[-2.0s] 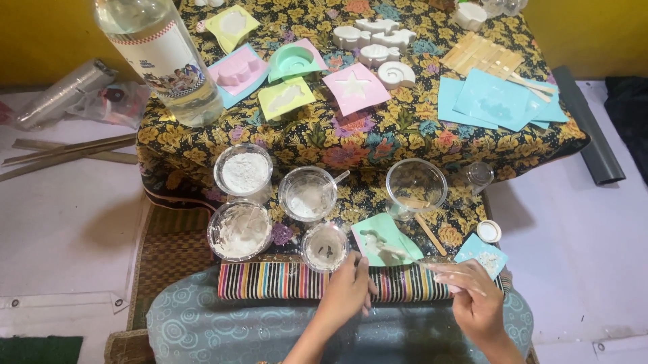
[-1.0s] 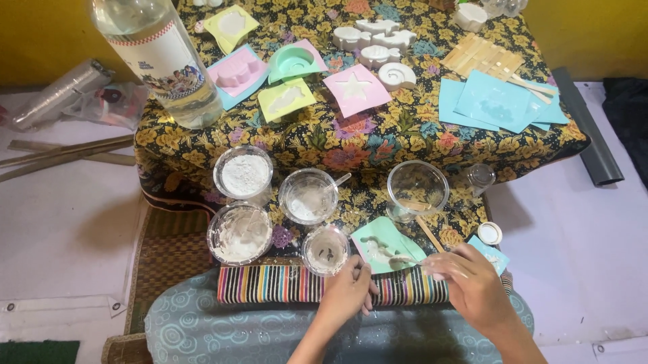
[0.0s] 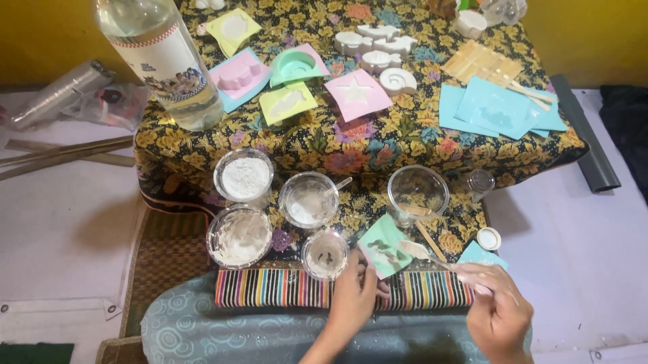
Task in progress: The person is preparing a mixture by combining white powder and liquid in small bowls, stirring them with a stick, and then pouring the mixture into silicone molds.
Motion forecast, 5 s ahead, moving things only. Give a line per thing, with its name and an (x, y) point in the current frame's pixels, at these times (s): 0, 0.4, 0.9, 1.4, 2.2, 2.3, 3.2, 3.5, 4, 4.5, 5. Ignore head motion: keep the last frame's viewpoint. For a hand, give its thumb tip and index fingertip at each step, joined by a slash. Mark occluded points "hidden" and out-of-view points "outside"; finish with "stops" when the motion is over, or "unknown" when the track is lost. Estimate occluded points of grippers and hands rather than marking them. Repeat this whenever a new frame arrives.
small clear cup of plaster mixture: (326, 255) (326, 255) (326, 255) (332, 256) (335, 278) (335, 277) (343, 280) (348, 281) (352, 273) (352, 278) (351, 271)
clear plastic spoon: (437, 261) (414, 266) (406, 269) (350, 278) (345, 290) (347, 288) (353, 291) (358, 293) (382, 277) (377, 286) (387, 280)
left hand: (373, 269)/(375, 256) (373, 274)/(372, 252) (372, 277)/(376, 276) (345, 275)/(322, 243) (352, 276)/(342, 253) (349, 272)/(342, 254) (350, 271)/(348, 253) (347, 271)/(349, 253) (349, 273)/(354, 242) (352, 270)/(352, 243) (346, 271)/(344, 243)
right hand: (471, 283)/(467, 278) (441, 286)/(430, 278) (418, 284)/(415, 277) (354, 288)/(348, 280) (357, 316)/(351, 319) (362, 311)/(356, 303) (363, 317)/(356, 309) (372, 317)/(359, 312) (423, 280)/(410, 284) (395, 314)/(394, 306) (428, 285)/(412, 289)

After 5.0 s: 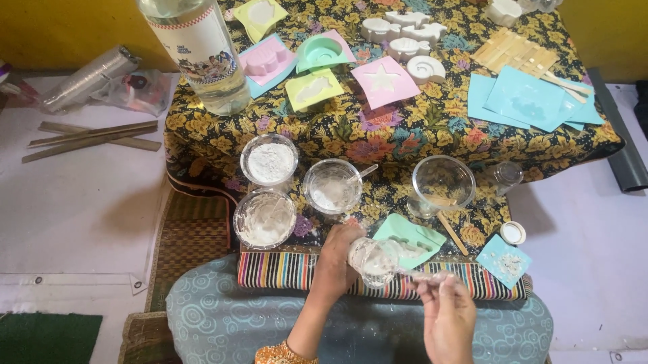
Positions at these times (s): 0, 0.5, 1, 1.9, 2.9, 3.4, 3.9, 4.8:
mint green silicone mold: (409, 242) (409, 242) (409, 242) (409, 242) (409, 243) (407, 245) (414, 238) (424, 248)
small clear cup of plaster mixture: (374, 261) (374, 261) (354, 232) (334, 239) stops
clear plastic spoon: (407, 272) (413, 275) (444, 264) (435, 270) (425, 263) (427, 265) (360, 243) hidden
left hand: (367, 261)/(366, 233) (371, 257)/(370, 235) (354, 253)/(329, 225) (385, 268)/(374, 293) (378, 248)/(381, 234) (378, 249)/(382, 237) (378, 257)/(388, 247) (396, 269)/(394, 269)
right hand: (450, 279)/(433, 282) (453, 281)/(441, 281) (485, 291)/(478, 283) (462, 297)/(454, 286) (439, 279)/(431, 274) (447, 279)/(442, 275) (371, 259)/(366, 238) (453, 260)/(447, 242)

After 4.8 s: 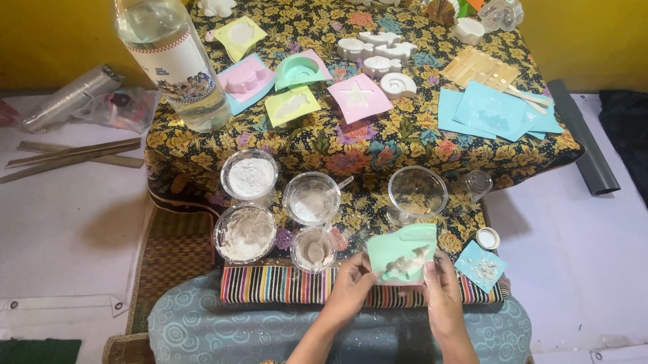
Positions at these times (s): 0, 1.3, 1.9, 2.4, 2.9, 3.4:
mint green silicone mold: (402, 255) (396, 253) (397, 262) (393, 261) (390, 260) (385, 256)
left hand: (376, 277)/(373, 276) (371, 267)/(374, 254) (369, 265)/(369, 263) (361, 252)/(367, 248) (370, 275)/(358, 246) (368, 273)/(361, 251)
right hand: (429, 266)/(424, 249) (420, 272)/(417, 261) (423, 271)/(417, 245) (424, 260)/(415, 267) (418, 259)/(413, 256) (410, 265)/(404, 267)

